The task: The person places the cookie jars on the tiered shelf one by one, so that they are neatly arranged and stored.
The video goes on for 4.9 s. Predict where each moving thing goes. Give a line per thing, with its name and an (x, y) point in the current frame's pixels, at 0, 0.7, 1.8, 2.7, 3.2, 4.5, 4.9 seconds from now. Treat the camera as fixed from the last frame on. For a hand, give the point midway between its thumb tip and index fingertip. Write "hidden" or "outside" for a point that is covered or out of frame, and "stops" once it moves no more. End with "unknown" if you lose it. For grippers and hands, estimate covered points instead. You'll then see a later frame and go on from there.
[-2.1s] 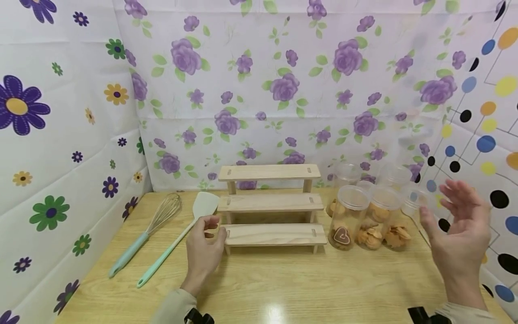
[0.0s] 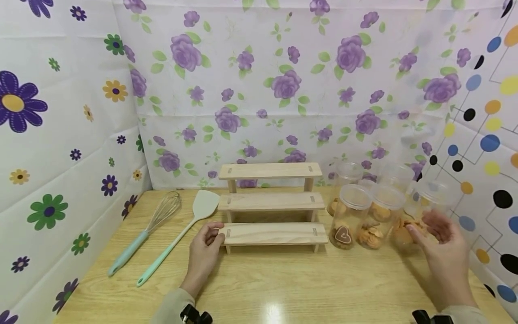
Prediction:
clear jar of mixed golden cookies: (422, 214) (446, 176) (359, 126) (282, 132) (251, 133) (233, 142) (234, 142)
right hand: (411, 217) (433, 182) (352, 132) (277, 138) (250, 139) (234, 147) (243, 145)

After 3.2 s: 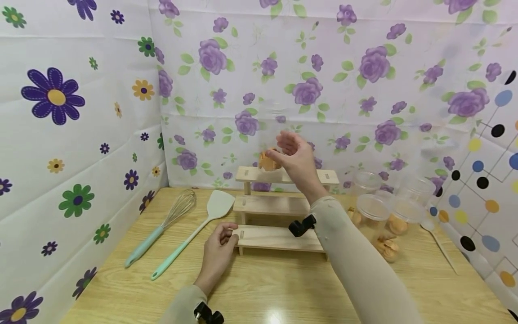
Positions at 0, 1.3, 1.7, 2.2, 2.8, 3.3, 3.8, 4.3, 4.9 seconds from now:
clear jar of mixed golden cookies: (272, 137) (252, 145) stops
right hand: (270, 142) (253, 149) (263, 148) (294, 150) (363, 164) (416, 182) (412, 200) (399, 219) (389, 230)

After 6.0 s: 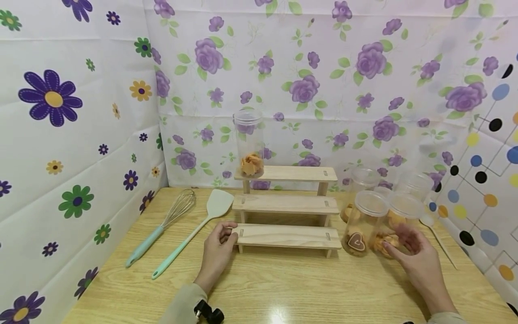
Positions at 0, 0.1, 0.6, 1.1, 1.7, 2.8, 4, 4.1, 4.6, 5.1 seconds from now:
clear jar of mixed golden cookies: (396, 226) (397, 225) (408, 211) (427, 183) (423, 148) (339, 138) (290, 143) stops
right hand: (384, 232) (385, 232) (394, 221) (410, 197) (405, 162) (330, 147) (286, 148) (285, 150) (284, 153) (292, 149)

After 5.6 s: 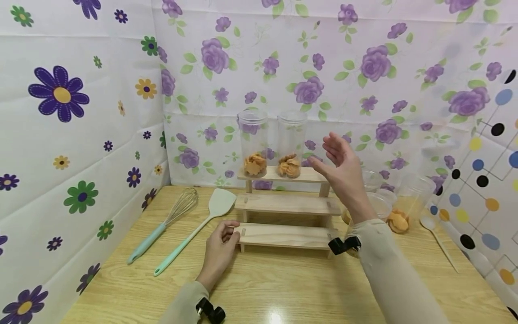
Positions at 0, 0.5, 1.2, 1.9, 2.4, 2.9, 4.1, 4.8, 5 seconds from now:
clear jar with a heart cookie: (367, 223) (367, 223) (367, 223) (367, 223) (367, 225) (367, 224) (369, 222) (374, 206) (376, 196)
right hand: (316, 146) (351, 153) (381, 185) (371, 216) (367, 227) (362, 229) (360, 227) (363, 213) (364, 202)

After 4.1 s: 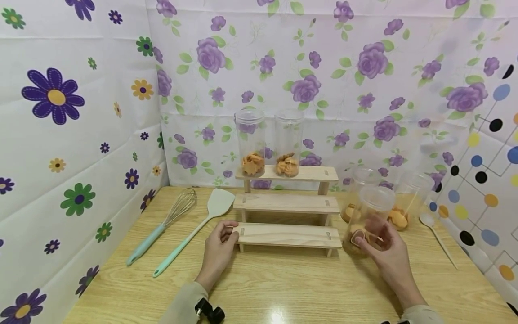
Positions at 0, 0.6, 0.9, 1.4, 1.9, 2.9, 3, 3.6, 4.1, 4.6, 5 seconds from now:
clear jar with a heart cookie: (367, 221) (371, 204) (373, 194) (367, 166) (347, 146) (324, 145) stops
right hand: (358, 226) (361, 211) (363, 200) (357, 177) (336, 153) (317, 152) (319, 153) (320, 156) (335, 155) (368, 168) (396, 175)

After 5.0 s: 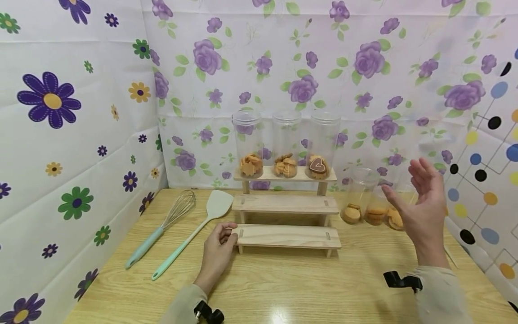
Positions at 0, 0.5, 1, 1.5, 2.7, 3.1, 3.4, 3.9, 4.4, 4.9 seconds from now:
clear jar of orange cookies: (406, 201) (406, 201) (406, 201) (406, 201) (408, 200) (413, 200) (423, 192) (433, 176) (421, 163) (384, 164)
right hand: (395, 174) (423, 179) (420, 191) (411, 201) (399, 205) (402, 204) (412, 200) (421, 186) (403, 176) (370, 178)

